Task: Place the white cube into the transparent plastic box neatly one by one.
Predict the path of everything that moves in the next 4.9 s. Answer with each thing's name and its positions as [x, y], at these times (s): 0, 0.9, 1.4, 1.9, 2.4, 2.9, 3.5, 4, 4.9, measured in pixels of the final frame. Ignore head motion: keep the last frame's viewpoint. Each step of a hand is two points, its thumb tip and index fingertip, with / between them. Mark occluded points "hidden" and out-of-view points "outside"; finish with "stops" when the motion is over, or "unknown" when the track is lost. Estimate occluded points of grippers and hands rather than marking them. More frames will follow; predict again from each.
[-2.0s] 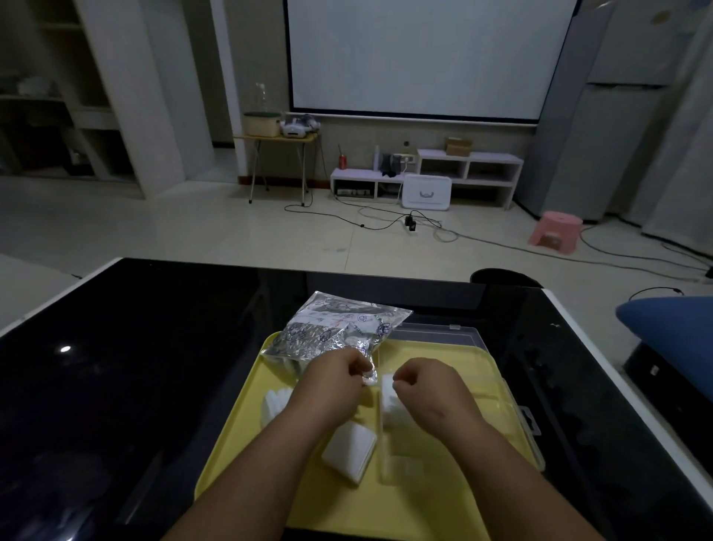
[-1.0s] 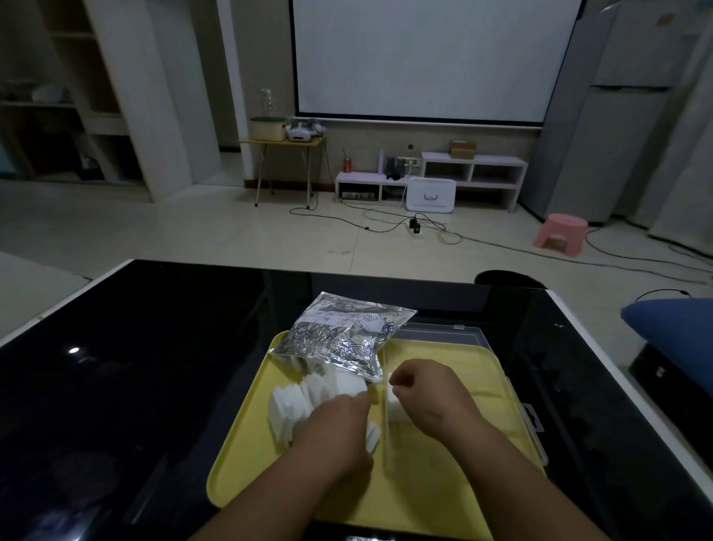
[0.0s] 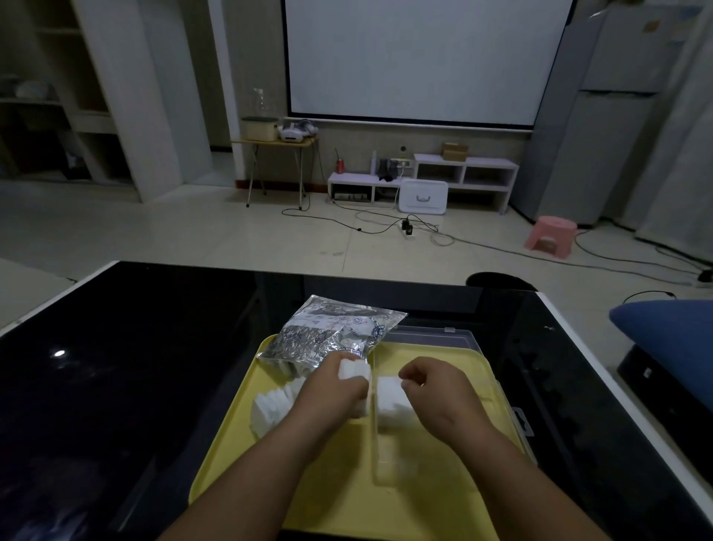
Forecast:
white square pad stack: [354, 377] [380, 367] [416, 368] [428, 391] [423, 407] [424, 408] [421, 409] [414, 412] [414, 412]
left hand: [362, 386]/[366, 362] [377, 374]/[362, 356] [403, 373]/[401, 365] [416, 374]/[421, 371] [406, 388]/[410, 389] [402, 400]/[407, 405] [400, 400]/[413, 398] [350, 366]/[364, 362] [254, 396]/[271, 380]
right hand: [406, 374]/[398, 368] [397, 362]/[407, 364] [431, 366]/[429, 365] [431, 383]/[428, 379] [429, 395]/[420, 394] [434, 396]/[420, 394] [433, 395]/[420, 392] [419, 382]/[398, 375] [398, 382]/[385, 374]

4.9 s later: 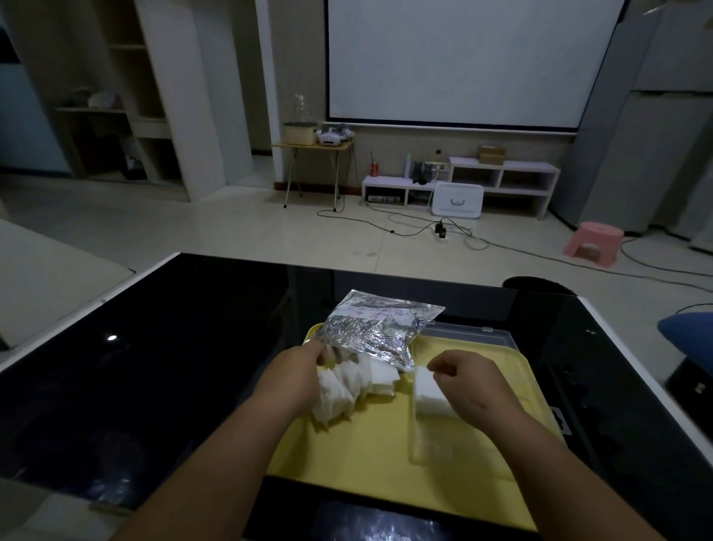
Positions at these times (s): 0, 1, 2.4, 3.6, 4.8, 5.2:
left hand: [310, 372]/[323, 360] [319, 384]/[324, 378] [415, 345]/[419, 357] [416, 353]/[423, 348] [411, 357]/[416, 349] [423, 357]/[423, 348]
right hand: [441, 369]/[428, 362] [436, 369]/[425, 362] [446, 353]/[449, 355] [448, 344]/[456, 338] [472, 333]/[475, 333] [442, 348]/[449, 348]

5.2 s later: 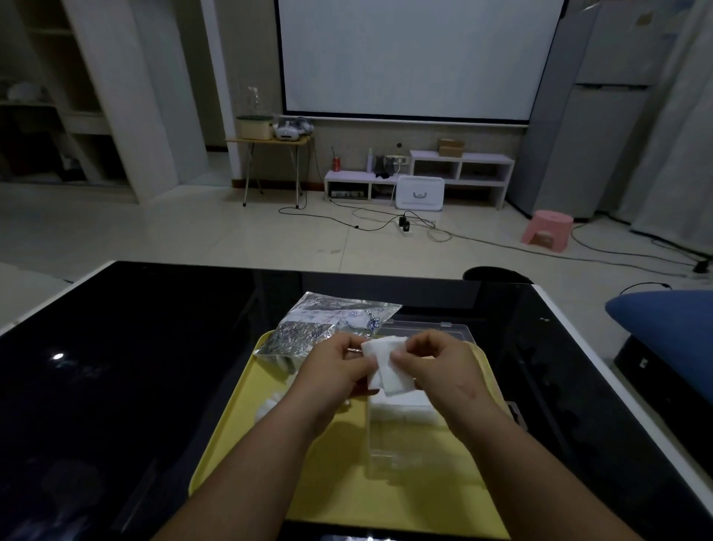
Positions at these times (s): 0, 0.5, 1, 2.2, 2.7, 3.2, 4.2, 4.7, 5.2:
left hand: [375, 363]/[375, 354] [376, 361]/[378, 353] [370, 355]/[368, 356] [370, 352]/[375, 338] [361, 350]/[361, 351] [366, 351]/[368, 340] [366, 349]/[371, 323] [372, 351]/[377, 324] [374, 355]/[367, 327]
right hand: [393, 353]/[401, 352] [391, 344]/[405, 352] [405, 346]/[399, 349] [402, 342]/[394, 349] [436, 321]/[429, 330] [404, 337]/[399, 344] [396, 345]/[401, 348] [397, 340]/[399, 346] [393, 344]/[404, 342]

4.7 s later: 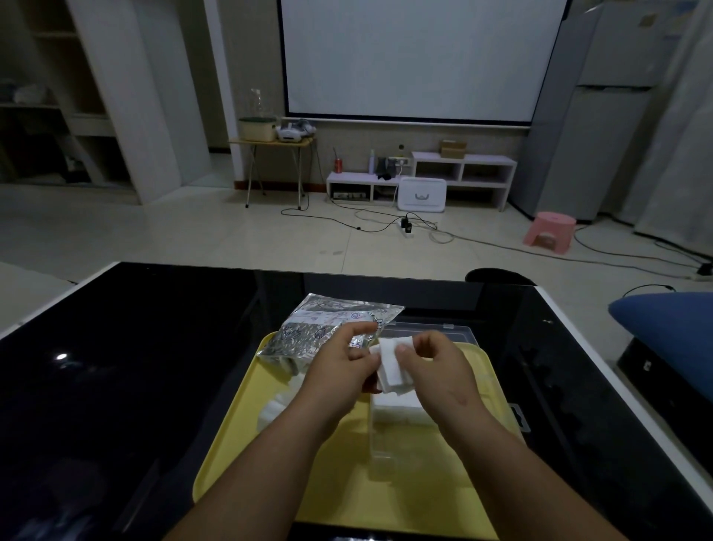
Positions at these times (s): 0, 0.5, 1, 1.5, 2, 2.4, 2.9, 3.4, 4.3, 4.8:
white square pad stack: [393, 364] [390, 361] [390, 366] [385, 382] [388, 386] [395, 372] [400, 372] [422, 369] [458, 370] [458, 396]
white square pad stack: hidden hidden [284, 437] [284, 437] [289, 434] [333, 383] [371, 374] [414, 375] [455, 376] [455, 401]
left hand: [376, 353]/[381, 326] [378, 357]/[370, 329] [312, 371]/[329, 360] [286, 414]/[293, 411] [285, 412]/[290, 411] [327, 380]/[317, 367] [372, 370]/[367, 361] [392, 375]/[395, 364] [438, 368]/[441, 370] [438, 385]/[448, 386]
right hand: [401, 342]/[403, 348] [397, 346]/[407, 344] [399, 361]/[406, 343] [394, 372]/[399, 357] [398, 375]/[401, 359] [403, 368]/[407, 355] [406, 367]/[400, 357] [424, 363]/[427, 361] [472, 370]/[460, 368] [465, 394]/[456, 386]

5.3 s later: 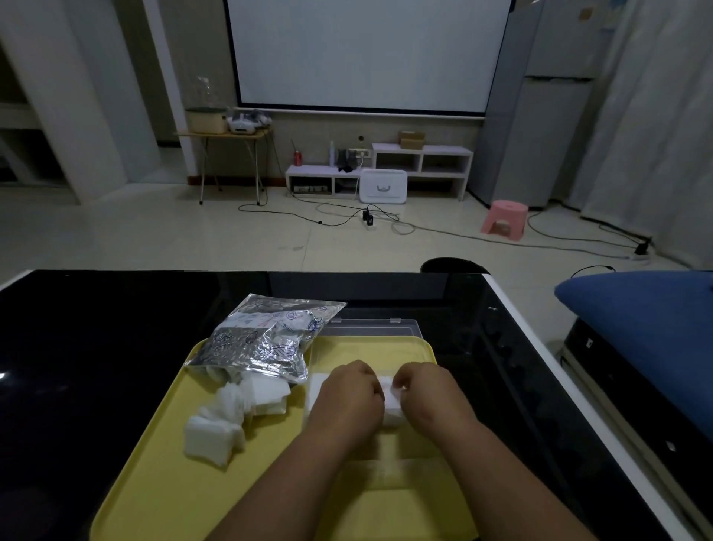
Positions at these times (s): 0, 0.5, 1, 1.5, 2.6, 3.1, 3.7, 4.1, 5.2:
white square pad stack: [209, 441] [209, 441] [209, 441] [209, 441] [212, 449] [217, 447] [236, 412] [267, 389] [300, 382]
left hand: [373, 384]/[382, 389] [377, 389]/[384, 398] [367, 395]/[379, 393] [293, 385]/[315, 373] [203, 419]/[214, 404] [204, 429]/[209, 422] [223, 410]/[223, 410] [256, 400]/[256, 382] [216, 409]/[224, 406]
right hand: [405, 389]/[394, 382] [392, 396]/[396, 392] [410, 391]/[397, 380] [350, 367]/[344, 345] [301, 377]/[294, 357] [297, 382]/[293, 364] [299, 381]/[295, 369] [275, 396]/[294, 374] [312, 383]/[319, 385]

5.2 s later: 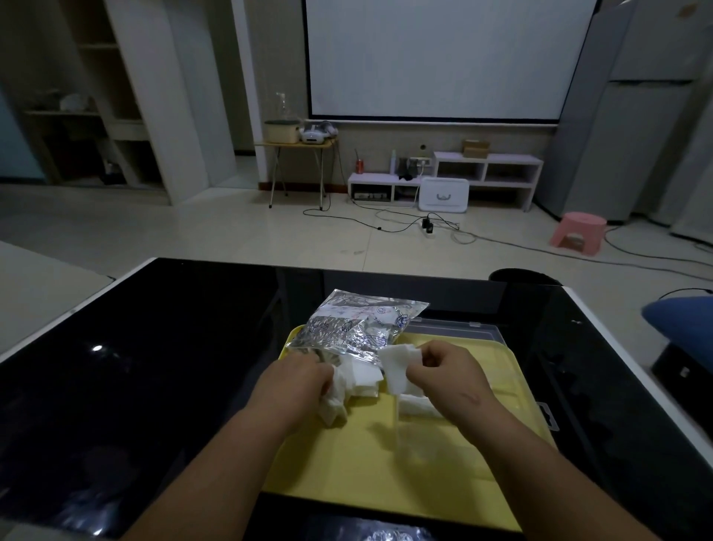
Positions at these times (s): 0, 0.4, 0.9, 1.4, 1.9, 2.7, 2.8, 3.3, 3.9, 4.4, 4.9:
white square pad stack: [401, 368] [401, 369] [406, 352] [395, 362] [408, 365] [484, 363] [491, 365] [510, 379] [507, 392] [508, 402] [502, 404]
white square pad stack: [332, 402] [336, 395] [360, 368] [382, 367] [402, 368] [481, 367] [487, 369] [508, 382] [506, 396] [507, 405] [501, 408]
left hand: [323, 385]/[327, 383] [323, 385]/[329, 380] [346, 370]/[347, 364] [373, 368]/[370, 363] [386, 355]/[390, 363] [474, 363]/[475, 356] [478, 365]/[474, 344] [498, 375]/[492, 359] [493, 385]/[501, 378] [494, 394]/[498, 384] [490, 387]/[499, 385]
right hand: [412, 370]/[417, 373] [410, 367]/[413, 371] [419, 364]/[414, 354] [406, 368]/[407, 360] [417, 374]/[428, 364] [494, 365]/[497, 365] [500, 364]/[502, 363] [524, 369]/[520, 371] [520, 382]/[510, 375] [522, 390]/[514, 395] [515, 392]/[502, 388]

